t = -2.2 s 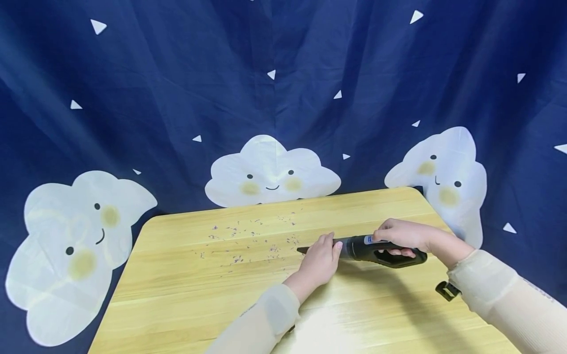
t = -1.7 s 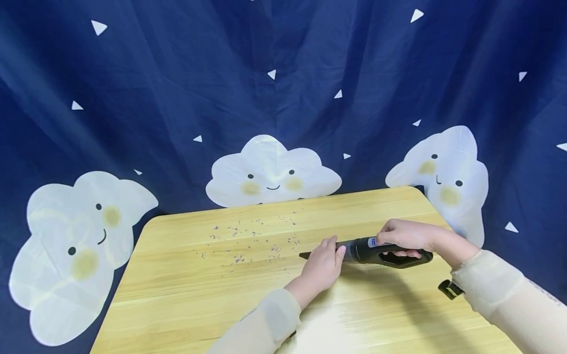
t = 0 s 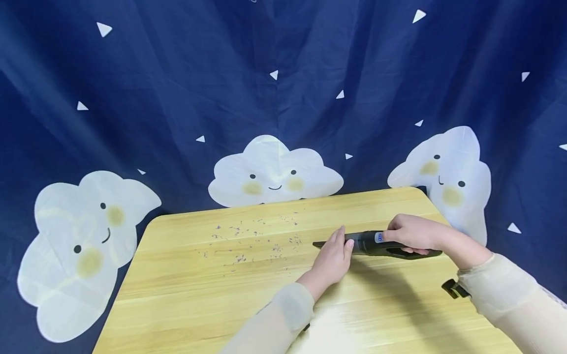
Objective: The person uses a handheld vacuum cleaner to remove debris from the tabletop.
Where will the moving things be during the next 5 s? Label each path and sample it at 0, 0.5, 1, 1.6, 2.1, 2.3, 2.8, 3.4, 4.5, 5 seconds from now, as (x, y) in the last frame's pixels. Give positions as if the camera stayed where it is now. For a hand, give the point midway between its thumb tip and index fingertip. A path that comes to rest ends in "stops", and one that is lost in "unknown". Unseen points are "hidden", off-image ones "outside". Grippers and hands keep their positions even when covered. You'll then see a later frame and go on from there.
black handheld vacuum cleaner: (372, 244) (379, 243) (380, 249) (380, 253) (378, 244) (379, 243) (380, 240) (373, 244) (352, 238) (348, 238)
left hand: (347, 233) (353, 232) (354, 239) (354, 244) (353, 235) (355, 232) (358, 230) (352, 232) (332, 226) (328, 227)
right hand: (388, 245) (394, 246) (399, 250) (400, 252) (394, 246) (395, 245) (395, 245) (390, 247) (369, 242) (365, 241)

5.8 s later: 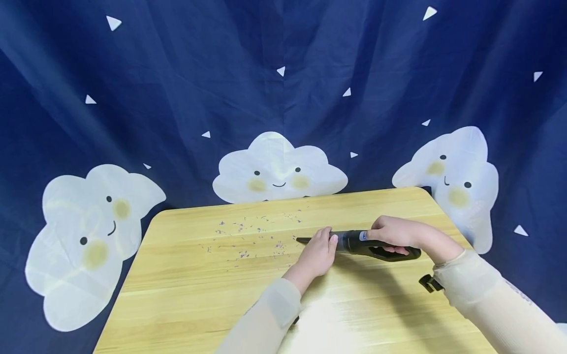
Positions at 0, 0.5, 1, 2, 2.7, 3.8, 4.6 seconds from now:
black handheld vacuum cleaner: (355, 243) (355, 246) (358, 245) (349, 239) (344, 239) (344, 235) (340, 231)
right hand: (372, 245) (371, 247) (373, 246) (365, 242) (359, 241) (355, 239) (351, 235)

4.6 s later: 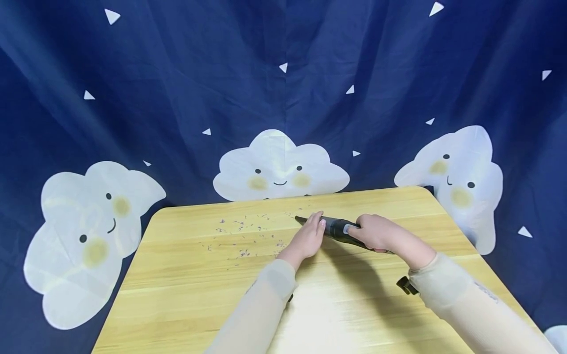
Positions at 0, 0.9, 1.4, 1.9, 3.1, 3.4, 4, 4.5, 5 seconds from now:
black handheld vacuum cleaner: (341, 231) (333, 224) (332, 225) (331, 224) (331, 214) (334, 213) (339, 213) (342, 214) (347, 214)
left hand: (323, 215) (317, 207) (318, 208) (319, 208) (318, 199) (321, 198) (325, 198) stops
right hand: (353, 235) (342, 232) (341, 235) (338, 235) (337, 223) (341, 221) (347, 221) (350, 221) (358, 219)

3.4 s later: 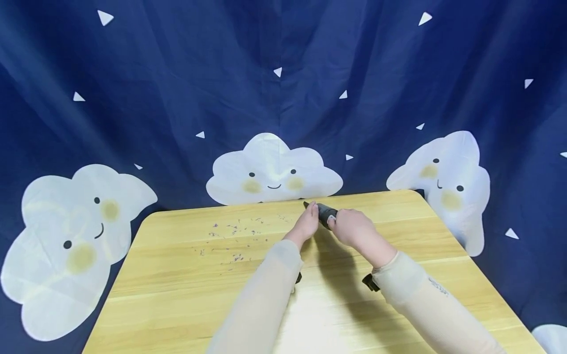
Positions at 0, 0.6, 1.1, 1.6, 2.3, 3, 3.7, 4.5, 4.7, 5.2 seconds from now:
black handheld vacuum cleaner: (328, 216) (333, 216) (336, 217) (341, 217) (349, 219) (344, 217) (345, 209) (352, 216) (352, 218) (346, 220)
left hand: (315, 202) (319, 202) (321, 202) (322, 202) (329, 208) (324, 202) (322, 199) (325, 207) (325, 208) (319, 211)
right hand: (335, 224) (341, 224) (344, 224) (352, 222) (362, 221) (354, 217) (353, 208) (362, 214) (363, 215) (356, 217)

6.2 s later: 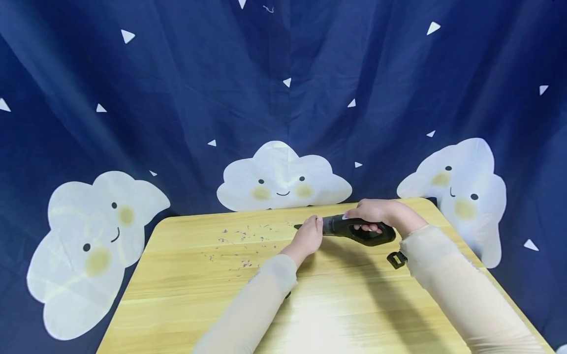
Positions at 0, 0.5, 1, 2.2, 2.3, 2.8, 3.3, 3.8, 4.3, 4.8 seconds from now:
black handheld vacuum cleaner: (341, 226) (342, 227) (346, 224) (330, 226) (328, 226) (327, 217) (324, 212) (324, 214) (324, 218) (317, 221)
left hand: (318, 215) (320, 217) (324, 212) (308, 215) (307, 216) (308, 208) (305, 204) (305, 207) (304, 216) (297, 217)
right hand: (351, 224) (352, 224) (355, 221) (339, 223) (339, 223) (336, 212) (332, 207) (331, 209) (331, 210) (326, 215)

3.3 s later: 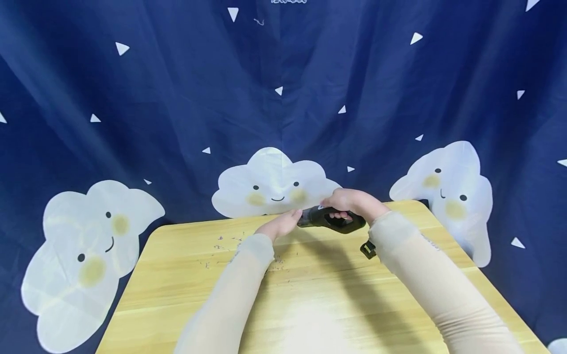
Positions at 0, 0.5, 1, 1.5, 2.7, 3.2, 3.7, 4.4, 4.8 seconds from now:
black handheld vacuum cleaner: (318, 216) (318, 219) (318, 222) (311, 225) (300, 222) (298, 222) (303, 227) (307, 232) (314, 234)
left hand: (299, 208) (300, 212) (299, 220) (292, 222) (282, 217) (279, 221) (282, 224) (285, 233) (294, 236)
right hand: (326, 211) (325, 213) (325, 214) (320, 219) (307, 216) (306, 216) (309, 221) (316, 225) (324, 227)

